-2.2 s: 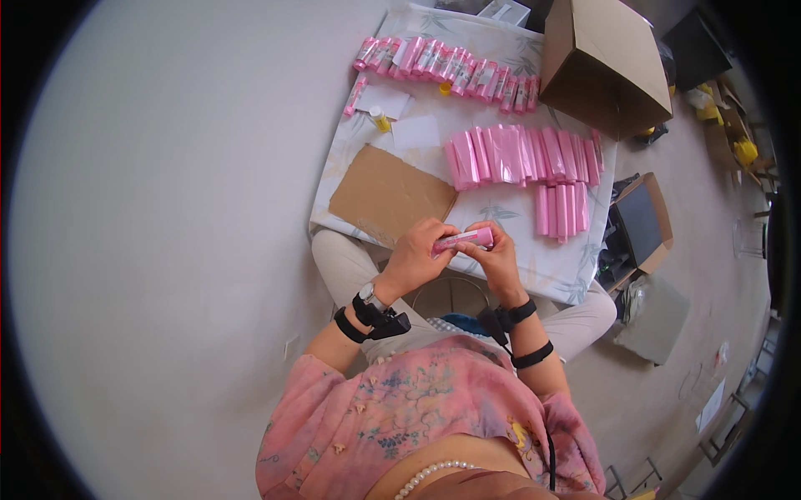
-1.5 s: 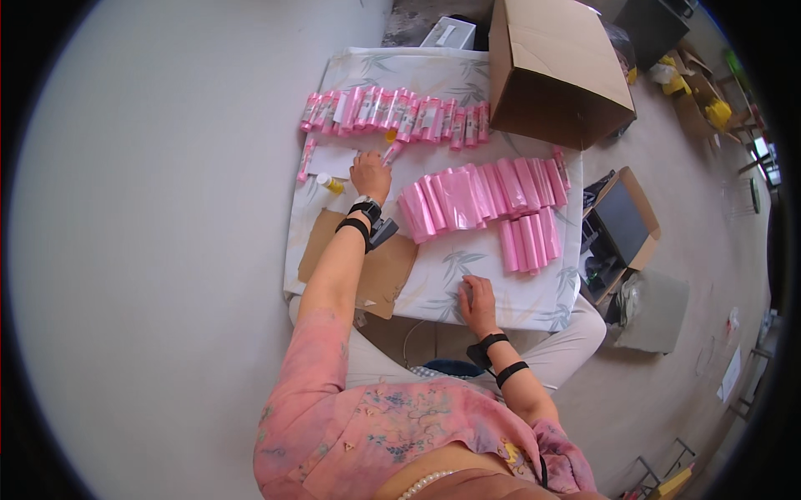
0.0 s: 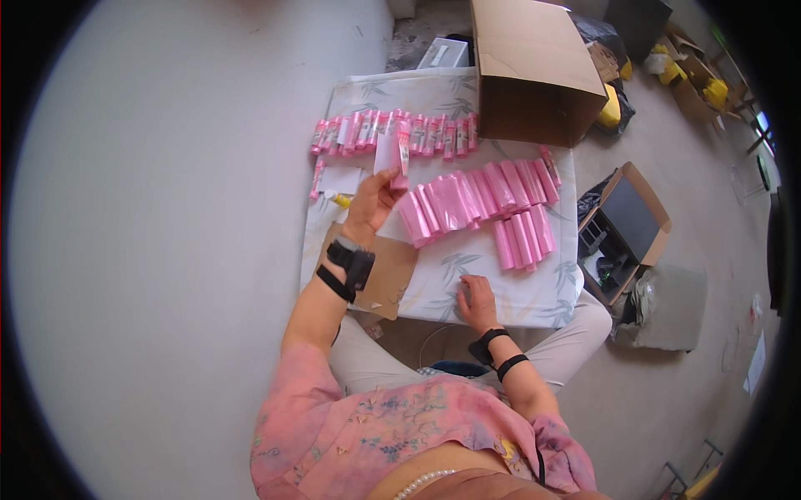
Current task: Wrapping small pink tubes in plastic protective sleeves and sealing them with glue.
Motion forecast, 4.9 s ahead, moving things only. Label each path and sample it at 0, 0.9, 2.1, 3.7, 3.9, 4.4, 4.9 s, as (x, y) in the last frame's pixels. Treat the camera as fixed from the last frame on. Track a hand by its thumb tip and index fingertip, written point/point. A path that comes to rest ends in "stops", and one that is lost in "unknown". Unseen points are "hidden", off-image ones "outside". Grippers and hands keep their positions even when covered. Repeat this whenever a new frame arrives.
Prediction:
pink roll with white-backed label flap: (400, 155) (355, 275) (374, 305) (390, 274) (392, 268) stops
left hand: (391, 170)/(397, 170) (344, 297)/(362, 279) (371, 311)/(367, 294) (375, 273)/(371, 263) (375, 266)/(367, 257) (362, 259)/(363, 258) (373, 265)/(363, 253)
right hand: (462, 292)/(464, 278) (403, 289)/(401, 273) (393, 315)/(365, 284) (384, 269)/(391, 265) (386, 262)/(393, 259) (383, 261)/(388, 264) (383, 260)/(401, 251)

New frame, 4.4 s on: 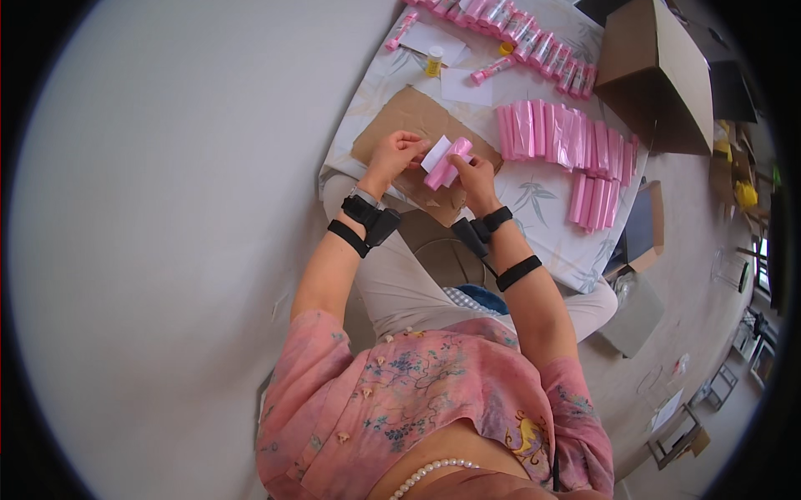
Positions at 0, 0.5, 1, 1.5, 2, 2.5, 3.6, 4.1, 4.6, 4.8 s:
pink roll with white-backed label flap: (448, 164) (447, 163) (444, 164) (440, 170) (436, 170) stops
yellow glue stick: (433, 62) (433, 62) (433, 62) (433, 62) (425, 64) (431, 151) (431, 160) (434, 145) (441, 134) (424, 158)
left hand: (425, 143)/(421, 142) (430, 155)/(425, 137) (426, 157)/(437, 148) (425, 152)/(433, 142) (426, 77)/(414, 64) (422, 159)/(420, 145) (427, 166)/(428, 151) (432, 151)/(433, 136) (438, 143)/(438, 127) (421, 164)/(422, 149)
right hand: (449, 156)/(449, 161) (446, 154)/(464, 151) (447, 157)/(460, 136) (449, 159)/(449, 146) stops

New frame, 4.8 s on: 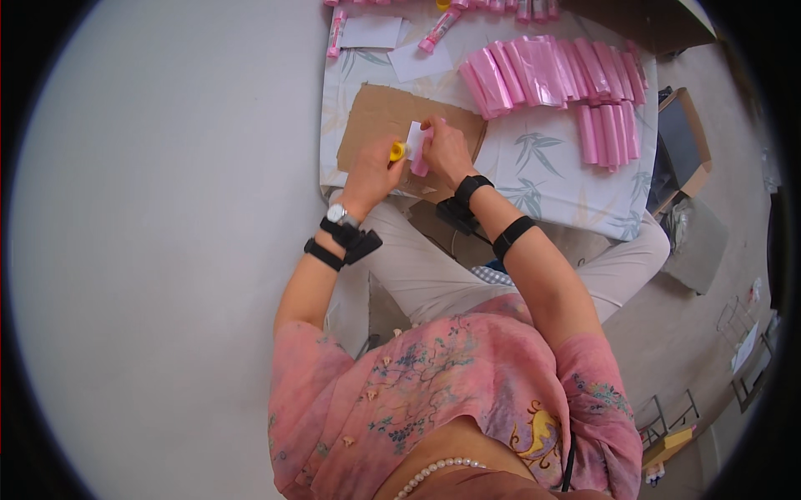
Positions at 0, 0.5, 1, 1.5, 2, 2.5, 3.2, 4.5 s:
pink roll with white-backed label flap: (423, 150) (423, 150) (422, 149) (424, 151) (424, 150) (425, 151) (429, 148) (545, 160)
yellow glue stick: (398, 151) (408, 116) (408, 116) (400, 148) (395, 161) (366, 114) (373, 111) (373, 111)
left hand: (404, 155)/(399, 140) (416, 122)/(412, 109) (417, 123)/(411, 111) (406, 152)/(401, 137) (403, 162)/(396, 150) (360, 122)/(366, 107) (376, 127)/(354, 114) (542, 186)/(544, 164)
right hand: (430, 137)/(426, 126) (430, 137)/(426, 126) (429, 135)/(426, 125) (430, 135)/(427, 125) (430, 136)/(427, 126) (431, 140)/(428, 128) (435, 137)/(433, 124) (572, 152)/(559, 139)

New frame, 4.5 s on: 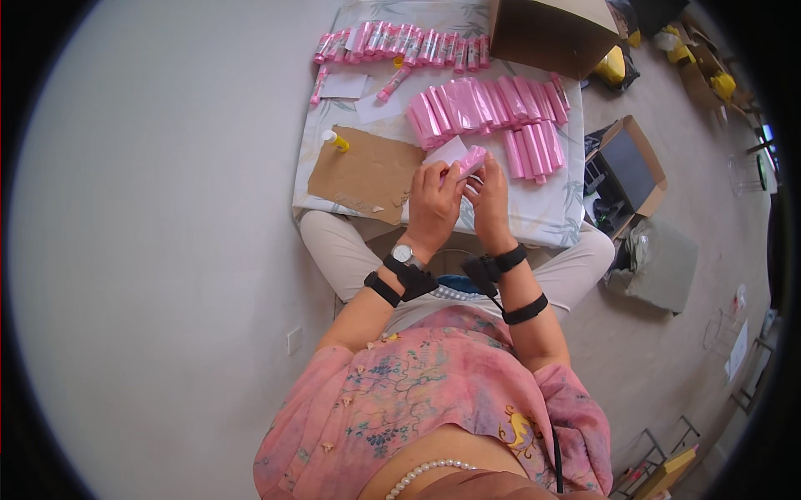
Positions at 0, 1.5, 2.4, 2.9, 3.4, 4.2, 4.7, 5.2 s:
pink roll with white-backed label flap: (463, 166) (479, 161) (480, 157) (479, 163) (475, 179) (491, 167) (497, 167) (489, 156)
left hand: (460, 186)/(458, 165) (471, 169)/(468, 160) (471, 166)/(467, 158) (463, 166)/(457, 166) (459, 176)/(457, 176) (472, 166)/(473, 162) (476, 168)/(480, 161) (470, 159)/(473, 150)
right hand: (484, 156)/(481, 155) (478, 165)/(482, 152) (482, 158)/(485, 148) (483, 161)/(485, 151) (478, 172)/(479, 164) (497, 154)/(484, 151) (509, 147)/(486, 150) (498, 146)/(481, 135)

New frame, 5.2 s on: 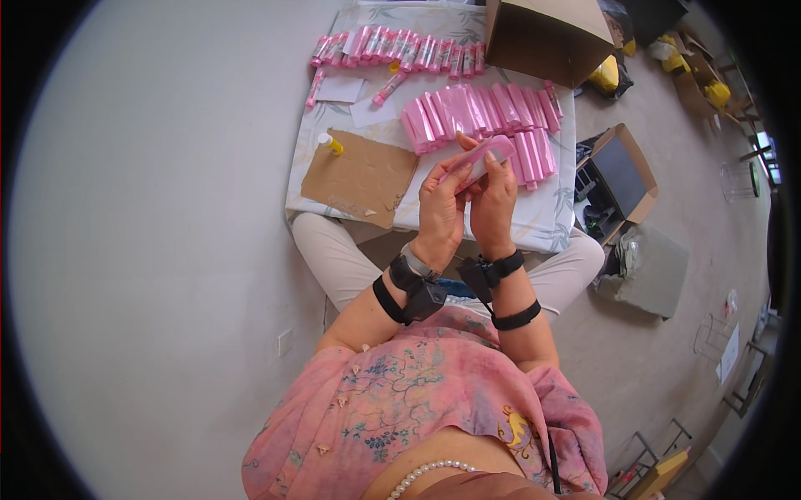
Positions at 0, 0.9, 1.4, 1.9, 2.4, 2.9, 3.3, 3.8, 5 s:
pink roll with white-backed label flap: (482, 162) (485, 157) (478, 160) (473, 157) (473, 151) (474, 146) (474, 146) (472, 158) (467, 155)
left hand: (463, 165)/(466, 157) (462, 174)/(466, 163) (458, 177)/(458, 168) (451, 176)/(449, 172) (450, 171)/(446, 166) (451, 169)/(445, 163) (457, 168)/(450, 167) (461, 176)/(453, 171) (463, 179)/(445, 168)
right hand: (490, 153)/(474, 142) (498, 149)/(485, 141) (495, 149)/(484, 138) (485, 146)/(476, 134) (483, 142)/(473, 127) (484, 136)/(479, 114) (485, 134)/(469, 120) (486, 142)/(473, 122) (518, 136)/(467, 108)

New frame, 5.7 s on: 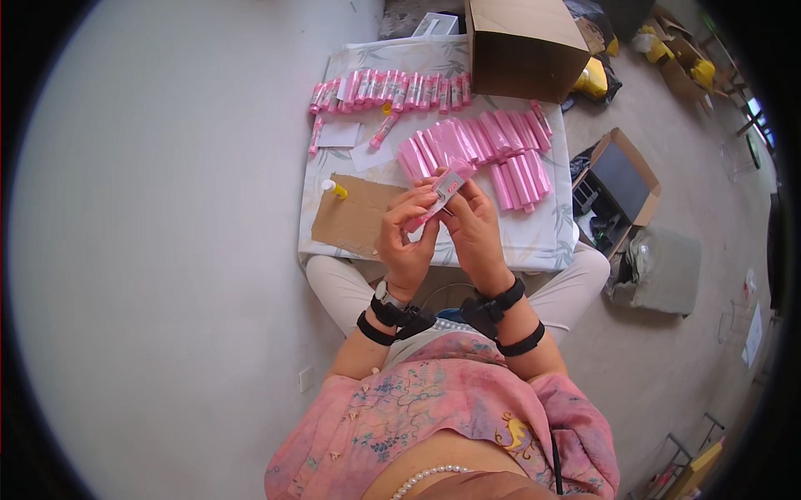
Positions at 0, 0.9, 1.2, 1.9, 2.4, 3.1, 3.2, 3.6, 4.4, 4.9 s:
pink roll with white-backed label flap: (441, 196) (451, 189) (454, 188) (468, 204) (469, 203) (459, 201) (460, 200) (462, 198) (459, 228) (458, 228)
left hand: (436, 213)/(417, 205) (435, 225)/(428, 217) (444, 212)/(451, 192) (457, 211)/(458, 200) (466, 215)/(462, 198) (457, 208)/(452, 197) (455, 208)/(450, 198) (456, 209)/(454, 196) (452, 234)/(451, 226) (456, 237)/(453, 228)
right hand: (448, 188)/(436, 175) (457, 190)/(453, 172) (460, 199)/(460, 183) (472, 207)/(465, 179) (476, 207)/(469, 179) (470, 208)/(461, 184) (466, 205)/(460, 182) (468, 201)/(463, 177) (476, 217)/(457, 209) (478, 216)/(457, 212)

